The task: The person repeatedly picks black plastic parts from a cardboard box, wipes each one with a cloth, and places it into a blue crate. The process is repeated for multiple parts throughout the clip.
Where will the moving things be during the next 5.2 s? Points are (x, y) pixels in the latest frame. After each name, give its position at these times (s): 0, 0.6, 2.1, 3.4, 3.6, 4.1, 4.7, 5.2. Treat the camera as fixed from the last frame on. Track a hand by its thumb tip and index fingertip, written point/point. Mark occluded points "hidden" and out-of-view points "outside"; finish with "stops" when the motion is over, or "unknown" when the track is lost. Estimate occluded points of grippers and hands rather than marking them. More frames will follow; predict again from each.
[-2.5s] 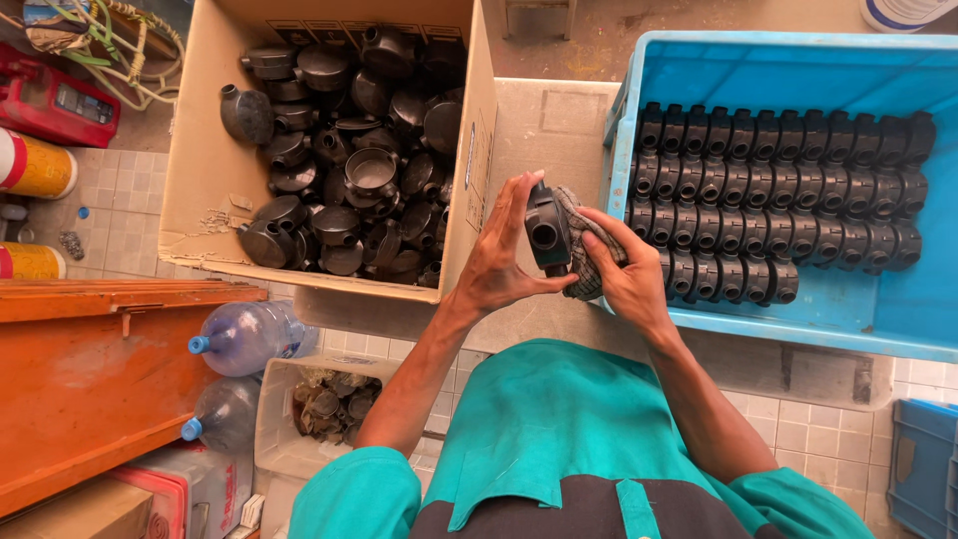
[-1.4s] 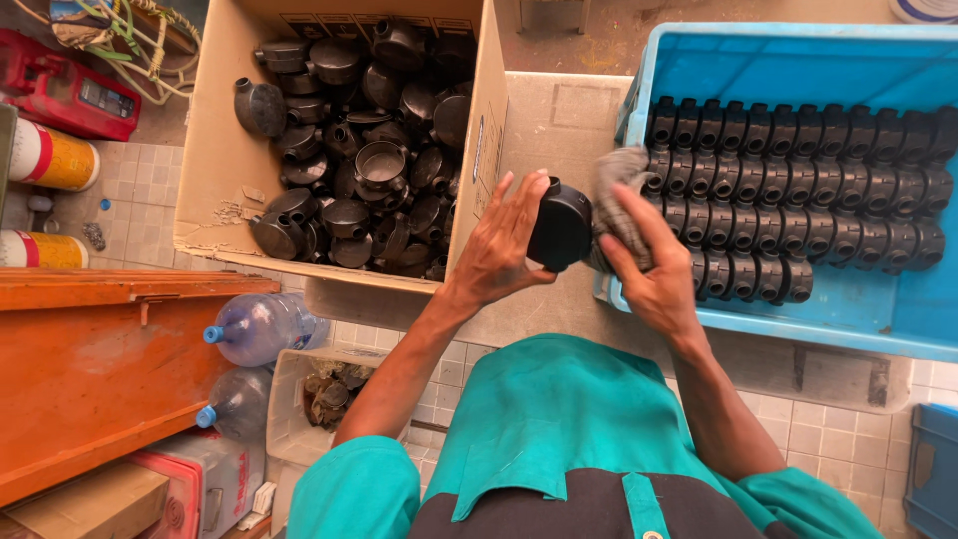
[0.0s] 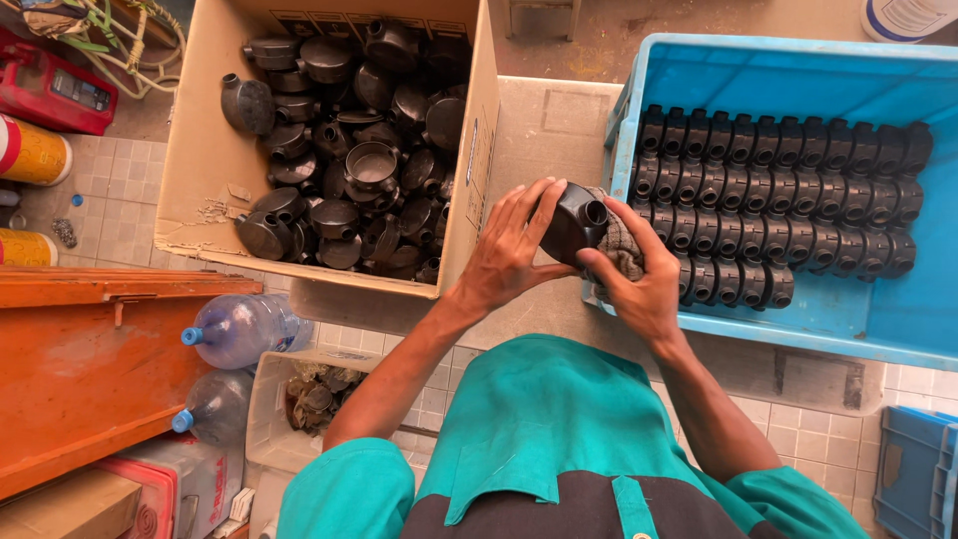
black round plastic part: (575, 225) (573, 233) (584, 217) (586, 238) (603, 253) (610, 260) (609, 283) (607, 265)
gray checkered cloth: (618, 240) (611, 229) (606, 255) (612, 219) (624, 223) (628, 220) (597, 228) (609, 217)
left hand: (583, 266)/(564, 184) (570, 243)/(588, 207) (567, 229)/(568, 189) (558, 242)/(586, 194) (565, 253)/(609, 215) (571, 259)/(617, 223) (571, 281)/(625, 253) (574, 260)/(628, 241)
right hand: (579, 253)/(610, 198) (604, 227)/(619, 209) (579, 249)/(609, 206) (620, 237)/(615, 223) (626, 224)/(627, 183) (620, 232)/(616, 216) (605, 215)/(623, 236) (628, 216)/(618, 233)

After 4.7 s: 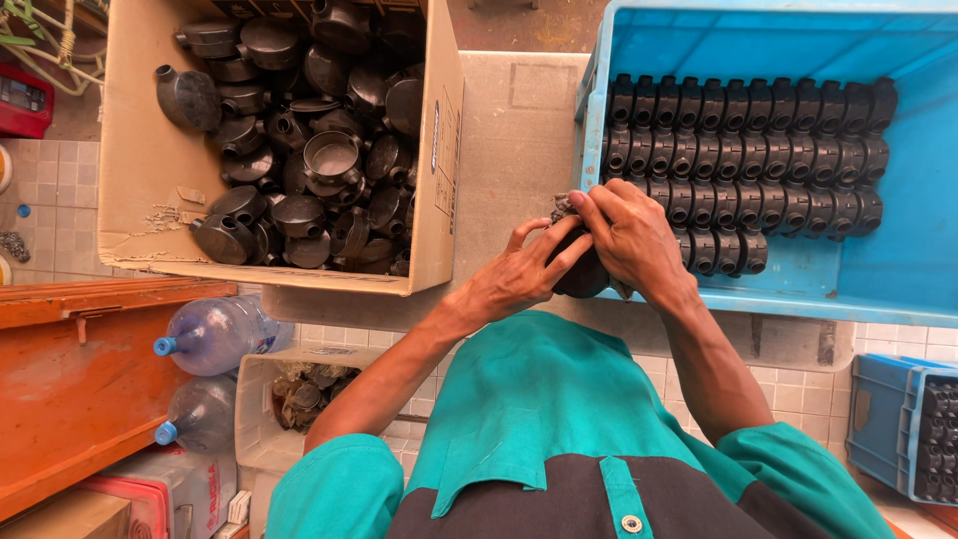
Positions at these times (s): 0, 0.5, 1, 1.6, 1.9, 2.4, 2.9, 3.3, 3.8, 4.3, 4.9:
black round plastic part: (584, 266) (580, 250) (580, 230) (528, 164) (518, 175) (518, 185) (558, 211) (706, 235) (826, 259) (763, 268) (768, 268)
gray checkered cloth: (569, 210) (580, 199) (583, 172) (594, 253) (653, 205) (593, 230) stops
left hand: (546, 266)/(598, 235) (548, 245)/(600, 224) (549, 230)/(601, 215) (557, 213)/(502, 118) (548, 228)/(492, 134) (546, 242)/(497, 142) (541, 219)/(541, 166) (703, 288)/(710, 180) (802, 293)/(829, 215) (759, 303)/(784, 237) (748, 288)/(767, 244)
right hand: (575, 197)/(595, 217) (598, 198)/(589, 215) (596, 181)/(587, 170) (583, 227)/(586, 199) (573, 206)/(572, 181) (541, 232)/(564, 171) (560, 253)/(583, 214) (696, 265)/(739, 237) (828, 272)/(857, 259) (759, 293)/(769, 275) (774, 295)/(780, 263)

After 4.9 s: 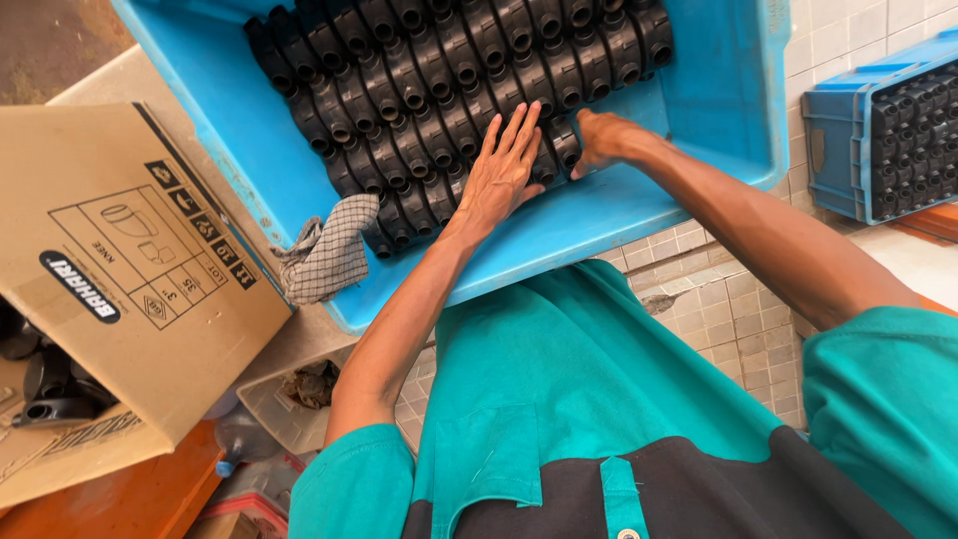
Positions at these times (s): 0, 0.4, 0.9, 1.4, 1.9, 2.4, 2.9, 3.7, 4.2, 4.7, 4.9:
black round plastic part: (563, 145) (563, 144) (563, 141) (552, 146) (541, 150) stops
gray checkered cloth: (326, 252) (326, 252) (326, 252) (326, 252) (326, 252) (326, 252) (326, 252) (309, 247) (320, 241) (271, 293) (246, 269)
black round plastic part: (22, 234) (22, 234) (22, 234) (22, 234) (22, 234) (57, 213) outside (209, 370) (234, 358) (176, 390) (182, 410)
left hand: (547, 183)/(539, 128) (546, 177)/(534, 130) (553, 173)/(540, 125) (366, 306)/(353, 305) outside (124, 253)/outside (40, 297)/outside (272, 368)/(172, 351) (292, 368)/(207, 330) (248, 389)/(145, 366) (242, 393)/(143, 387)
right hand: (576, 178)/(583, 122) (575, 179)/(578, 121) (575, 184)/(588, 120) (428, 240)/(437, 233) (76, 420)/(75, 410) (134, 233)/(58, 163) outside (256, 346)/(227, 305) (267, 319)/(284, 307) (215, 404)/(178, 375) (198, 412)/(162, 376)

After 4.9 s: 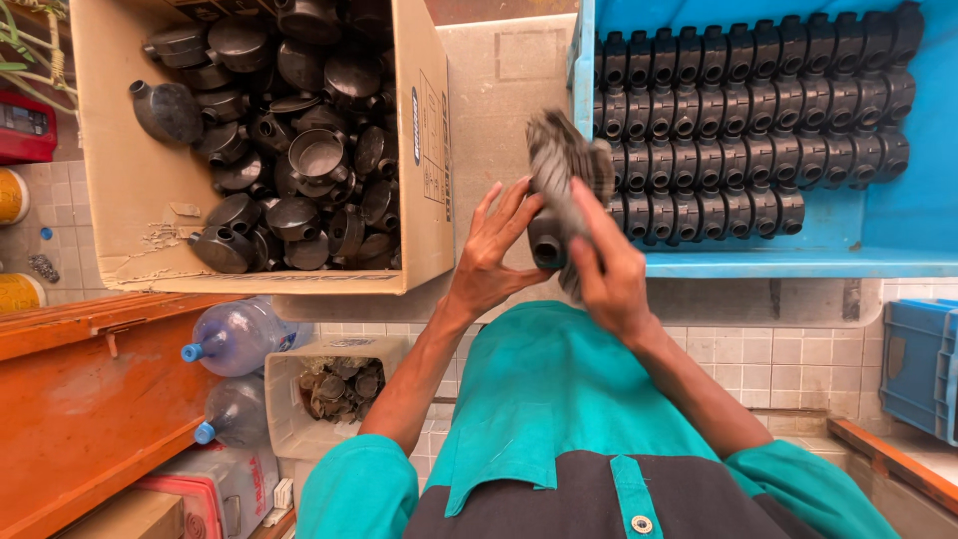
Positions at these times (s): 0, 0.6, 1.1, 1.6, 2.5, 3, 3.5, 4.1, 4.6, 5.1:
gray checkered cloth: (567, 180) (576, 199) (571, 237) (585, 282) (582, 201) (577, 217) (596, 200) (581, 182) (591, 198) (593, 183)
black round plastic part: (548, 235) (550, 246) (547, 218) (555, 236) (546, 237) (557, 223) (553, 219) (554, 201) (538, 185) (556, 216)
left hand: (565, 259)/(544, 196) (571, 263)/(553, 208) (570, 247)/(537, 179) (573, 278)/(535, 184) (571, 250)/(559, 186) (576, 242)/(551, 167) (553, 244)/(537, 164) (569, 218)/(551, 149) (565, 213)/(512, 127) (549, 240)/(568, 164)
right hand: (573, 238)/(573, 191) (572, 262)/(575, 221) (578, 243)/(571, 209) (590, 234)/(579, 228) (564, 252)/(556, 226) (587, 210)/(578, 177) (607, 222)/(606, 184) (562, 258)/(566, 231) (603, 208)/(617, 175) (583, 199)/(594, 163)

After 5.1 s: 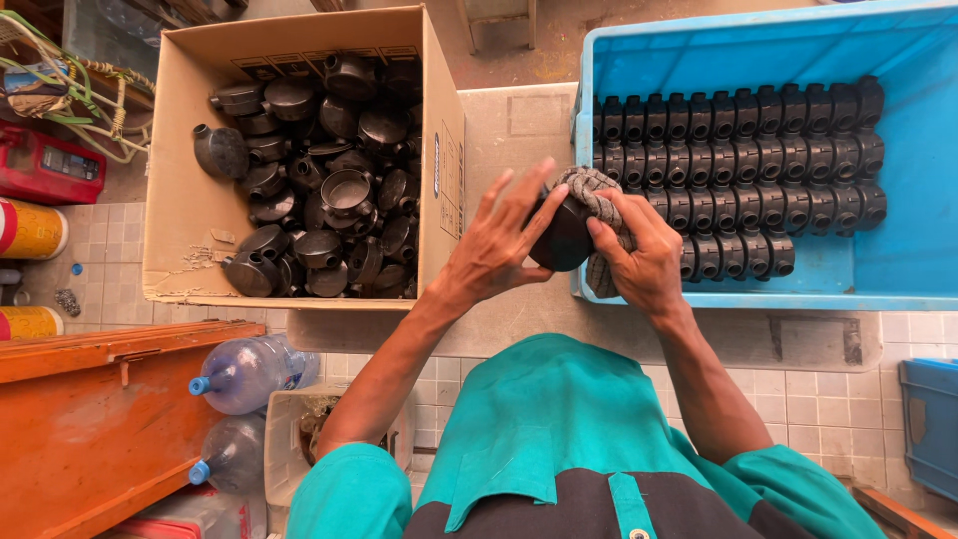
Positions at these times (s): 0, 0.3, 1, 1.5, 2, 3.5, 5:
gray checkered cloth: (597, 217) (596, 207) (601, 221) (608, 221) (607, 216) (606, 236) (618, 233)
black round plastic part: (563, 234) (556, 222) (565, 236) (562, 205) (559, 210) (564, 221) (576, 213)
left hand: (557, 263)/(573, 189) (573, 267)/(558, 176) (548, 263)/(586, 183) (563, 241)/(552, 161) (574, 249)/(536, 170) (555, 270)/(568, 179) (580, 280)/(574, 167)
right hand: (587, 221)/(596, 190) (578, 250)/(589, 216) (594, 235)/(600, 201) (581, 248)/(614, 222) (591, 228)/(608, 210) (601, 236)/(609, 198) (596, 255)/(615, 223)

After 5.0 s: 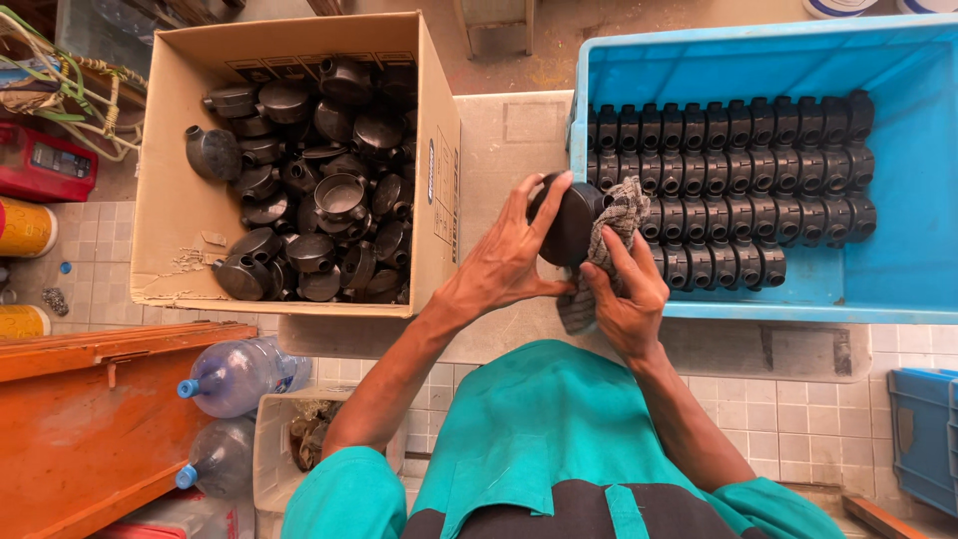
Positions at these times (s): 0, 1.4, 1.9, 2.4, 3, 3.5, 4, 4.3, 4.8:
black round plastic part: (569, 222) (517, 230) (536, 234) (712, 259) (865, 246) (801, 277) (787, 284) (789, 275) (799, 270)
left hand: (573, 289)/(568, 176) (542, 271)/(494, 192) (550, 270)/(509, 195) (688, 297)/(706, 247) (822, 272)/(861, 222) (785, 291)/(806, 260) (772, 289)/(785, 260) (769, 288)/(777, 261) (777, 288)/(789, 255)
right hand: (588, 264)/(608, 232) (565, 251)/(550, 224) (544, 291)/(570, 222) (739, 265)/(754, 221) (861, 278)/(897, 209) (811, 299)/(804, 255) (788, 307)/(790, 288) (801, 303)/(797, 272) (818, 289)/(820, 258)

